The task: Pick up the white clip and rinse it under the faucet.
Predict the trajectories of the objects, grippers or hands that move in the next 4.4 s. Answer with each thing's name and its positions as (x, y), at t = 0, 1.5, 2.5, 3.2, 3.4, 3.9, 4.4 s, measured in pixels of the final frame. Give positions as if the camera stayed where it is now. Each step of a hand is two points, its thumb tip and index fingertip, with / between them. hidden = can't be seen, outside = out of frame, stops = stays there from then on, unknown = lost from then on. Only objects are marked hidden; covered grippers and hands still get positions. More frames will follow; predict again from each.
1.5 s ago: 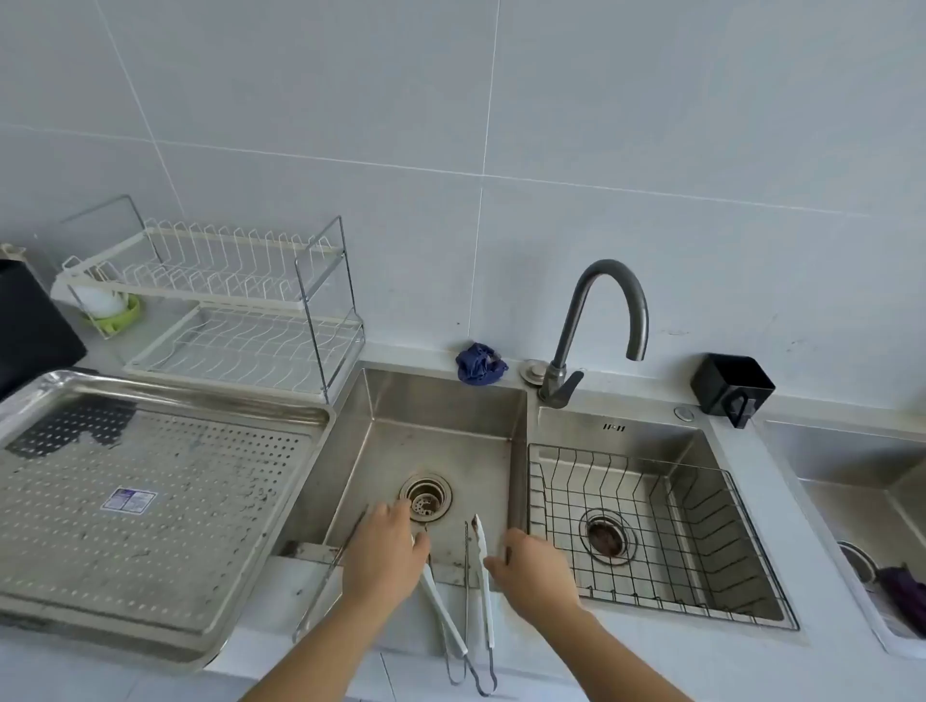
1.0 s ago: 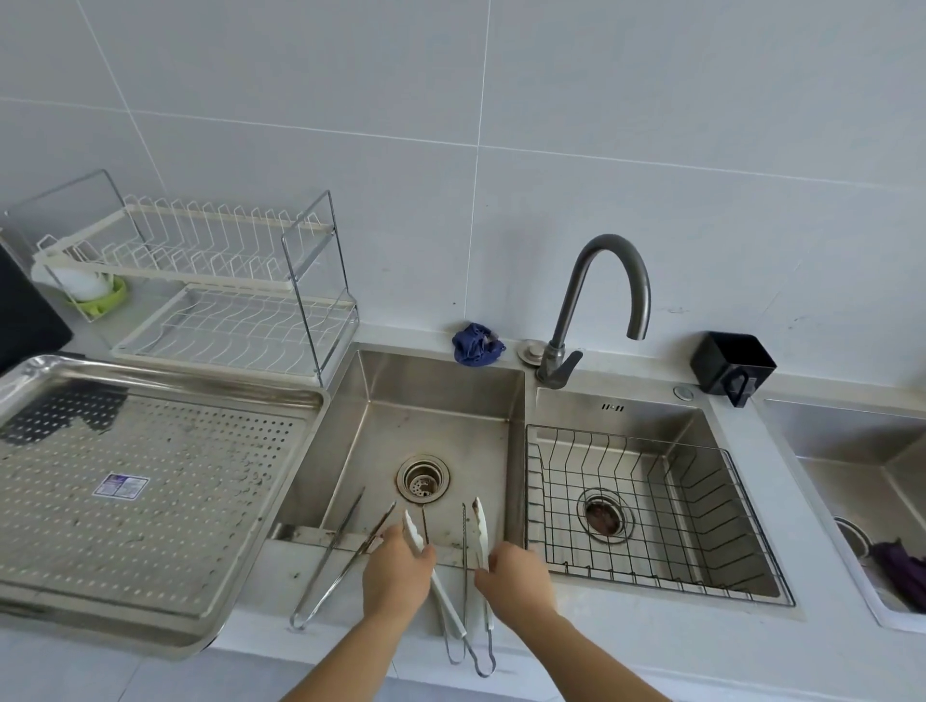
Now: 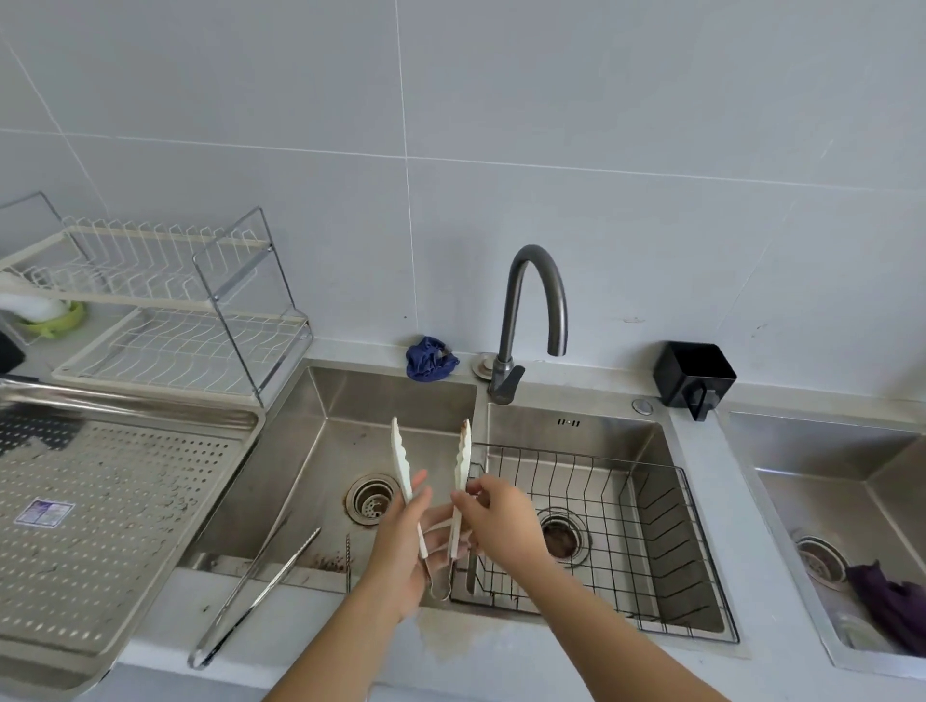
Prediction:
white tongs: (434, 501) (401, 444) (486, 456) (485, 451) (485, 451) (489, 449) (499, 439)
left hand: (433, 488)/(431, 474) (398, 438)/(394, 425) (494, 473)/(494, 448) (494, 461)/(493, 440) (492, 461)/(494, 441) (494, 457)/(497, 440) (501, 450)/(507, 435)
right hand: (456, 490)/(463, 502) (514, 379)/(513, 384) (511, 417)/(505, 436) (513, 419)/(504, 432) (506, 446)/(501, 437) (509, 441)/(505, 428) (533, 417)/(520, 427)

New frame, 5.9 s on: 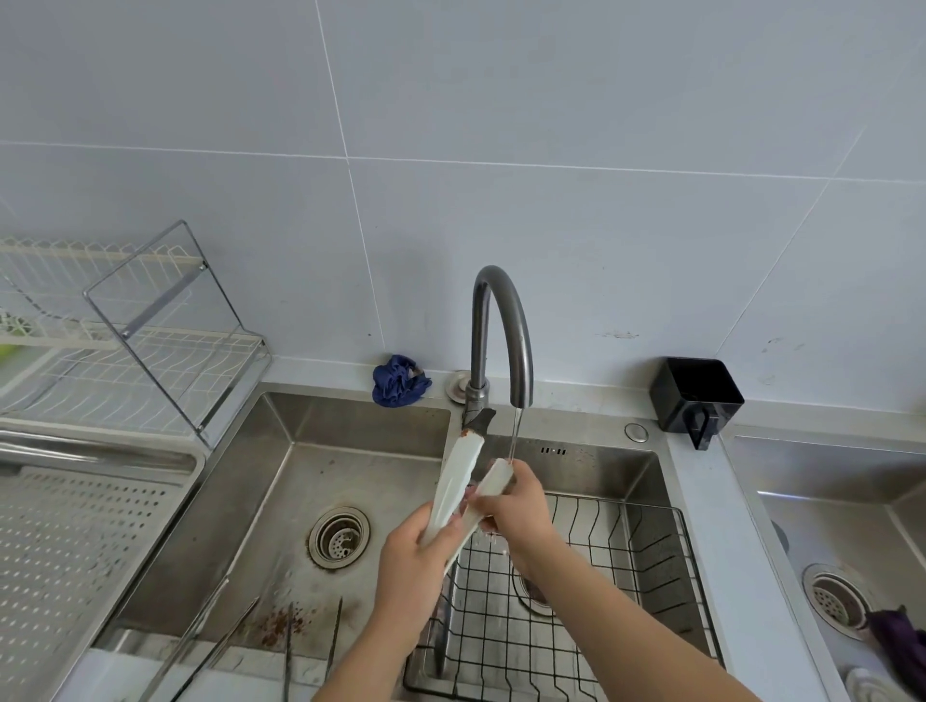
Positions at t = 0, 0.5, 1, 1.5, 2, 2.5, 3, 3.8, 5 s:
white tongs: (462, 504) (471, 499) (479, 486) (464, 473) (479, 491) (473, 509) (484, 511) (513, 488) (482, 543)
left hand: (461, 517)/(467, 507) (476, 501)/(481, 487) (480, 488)/(482, 466) (457, 483)/(463, 463) (470, 496)/(487, 499) (466, 517)/(478, 518) (480, 517)/(491, 521) (497, 475)/(513, 480) (485, 521)/(498, 522)
right hand: (470, 504)/(484, 476) (499, 466)/(498, 474) (503, 460)/(499, 470) (476, 469)/(477, 465) (510, 412)/(485, 431) (506, 413)/(487, 457) (516, 414)/(493, 450) (516, 486)/(513, 499) (485, 454)/(487, 480)

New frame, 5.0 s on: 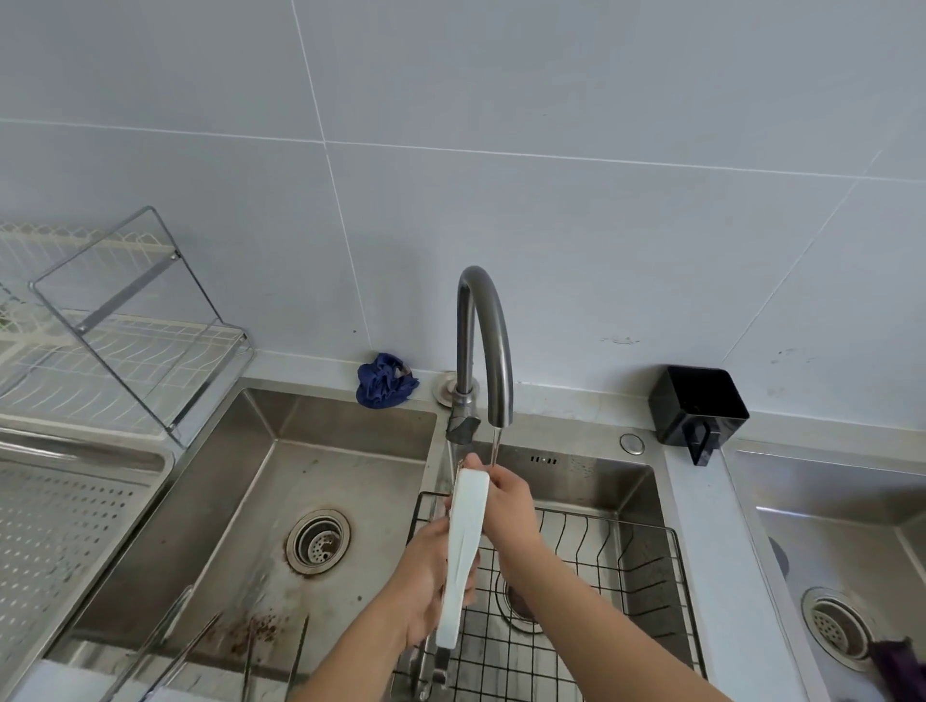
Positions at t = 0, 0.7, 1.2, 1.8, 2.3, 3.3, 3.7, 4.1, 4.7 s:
white tongs: (457, 564) (466, 549) (466, 543) (443, 548) (429, 543) (452, 506) (451, 505) (442, 508) (434, 511)
left hand: (462, 540)/(476, 542) (475, 524)/(495, 524) (469, 516)/(487, 514) (451, 538)/(473, 531) (459, 527)/(479, 541) (445, 539)/(449, 522) (450, 549)/(451, 531) (439, 548)/(442, 534) (420, 540)/(418, 531)
right hand: (465, 468)/(467, 497) (459, 457)/(462, 478) (458, 471)/(452, 458) (455, 474)/(443, 466) (471, 478)/(459, 470) (510, 473)/(511, 472) (485, 489)/(485, 490) (508, 478)/(500, 485) (503, 475)/(487, 502)

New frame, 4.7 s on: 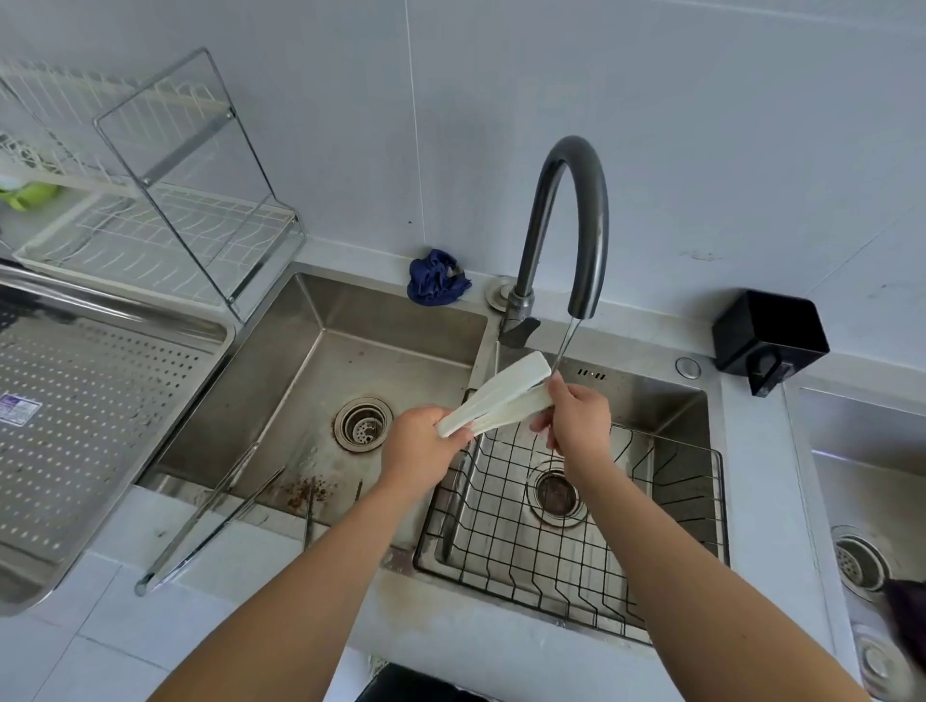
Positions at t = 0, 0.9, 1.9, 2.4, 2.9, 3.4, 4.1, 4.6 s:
white tongs: (485, 405) (471, 401) (489, 402) (512, 399) (549, 380) (543, 400) (532, 383) (521, 391)
left hand: (469, 429)/(468, 421) (435, 407)/(428, 411) (473, 441)/(480, 426) (516, 409)/(516, 438) (537, 363)/(549, 387) (533, 377)/(549, 414) (532, 397)/(526, 390) (523, 408)/(518, 422)
right hand: (557, 379)/(538, 403) (530, 411)/(517, 401) (516, 396)/(520, 386) (511, 374)/(526, 368) (528, 335)/(535, 345) (543, 339)/(544, 363) (567, 334)/(569, 339) (559, 317)/(558, 315)

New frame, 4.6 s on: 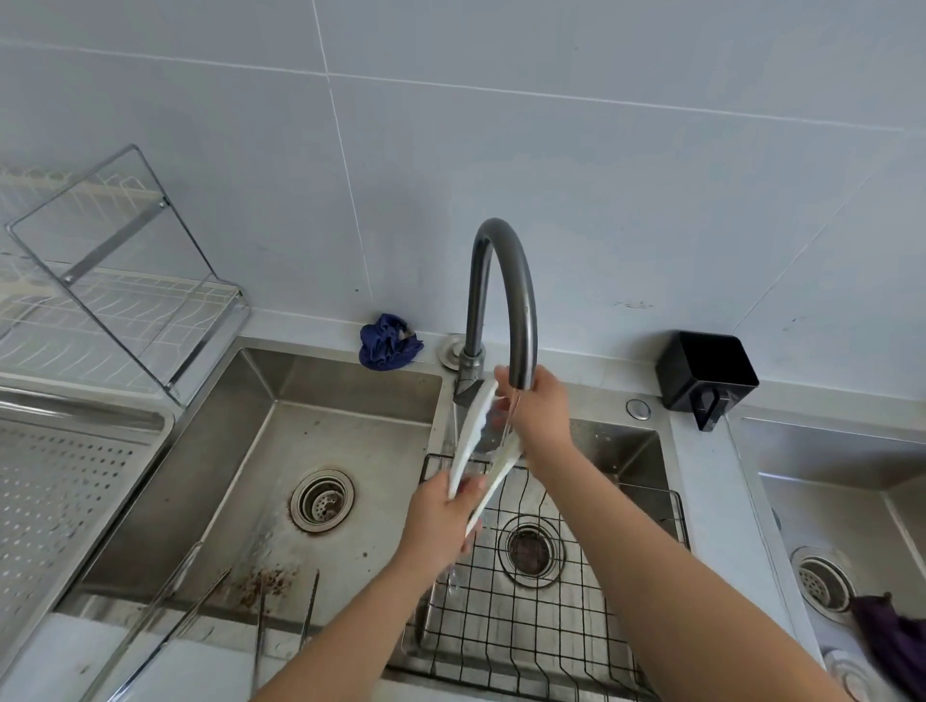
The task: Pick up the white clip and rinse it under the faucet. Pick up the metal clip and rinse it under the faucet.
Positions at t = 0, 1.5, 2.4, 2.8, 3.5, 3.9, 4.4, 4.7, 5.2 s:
white tongs: (476, 459) (485, 447) (583, 557) (587, 577) (602, 573) stops
metal tongs: (279, 634) (279, 634) (279, 634) (279, 634) (279, 634) (285, 644) (285, 635) (321, 597) (378, 540)
left hand: (481, 473)/(478, 489) (474, 446)/(509, 478) (436, 578)/(435, 534) (448, 610)/(427, 537) (407, 608)/(386, 554) (317, 663)/(268, 652) (314, 668)/(284, 653) (342, 624)/(315, 600) (400, 545)/(368, 526)
right hand: (507, 378)/(506, 376) (499, 415)/(496, 414) (546, 587)/(619, 517) (553, 615)/(603, 538) (514, 620)/(525, 584) (517, 624)/(525, 588) (521, 620)/(522, 581) (521, 620)/(522, 583) (518, 621)/(523, 588)

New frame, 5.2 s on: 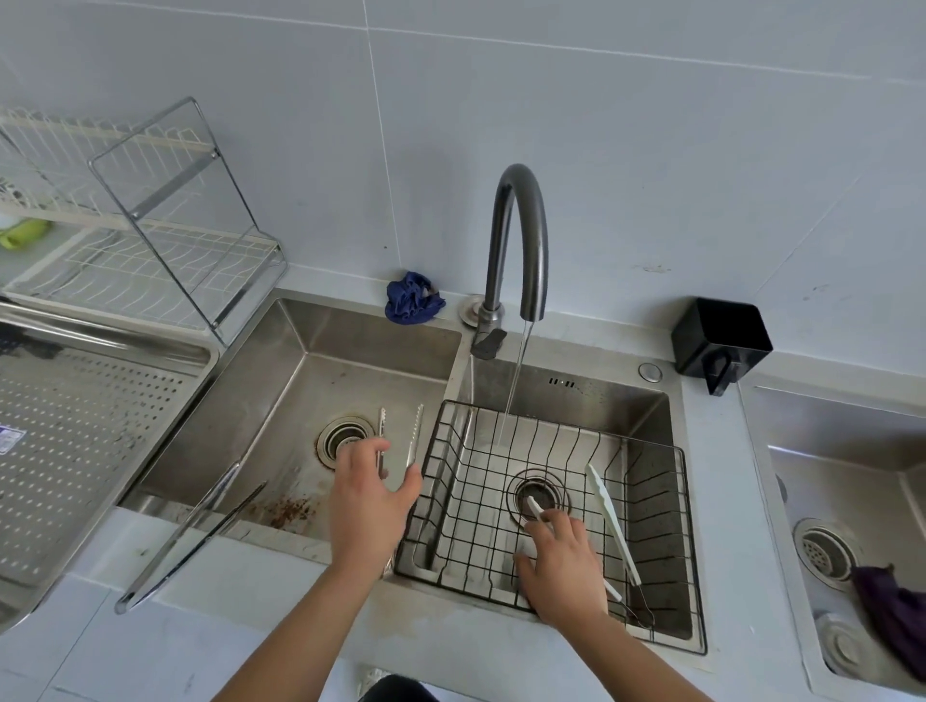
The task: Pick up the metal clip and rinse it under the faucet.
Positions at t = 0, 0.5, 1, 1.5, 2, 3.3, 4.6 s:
metal tongs: (395, 478) (475, 458) (463, 437) (455, 438) (459, 433) (466, 460) (502, 417)
left hand: (415, 467)/(388, 449) (490, 476)/(468, 428) (464, 459)/(472, 461) (460, 455)/(464, 464) (460, 450)/(460, 466) (476, 473)/(479, 461) (499, 408)/(524, 424)
right hand: (519, 550)/(526, 524) (488, 429)/(480, 437) (495, 395)/(485, 398) (482, 399)/(468, 404) (489, 394)/(477, 390) (504, 392)/(485, 391) (527, 364)/(498, 392)

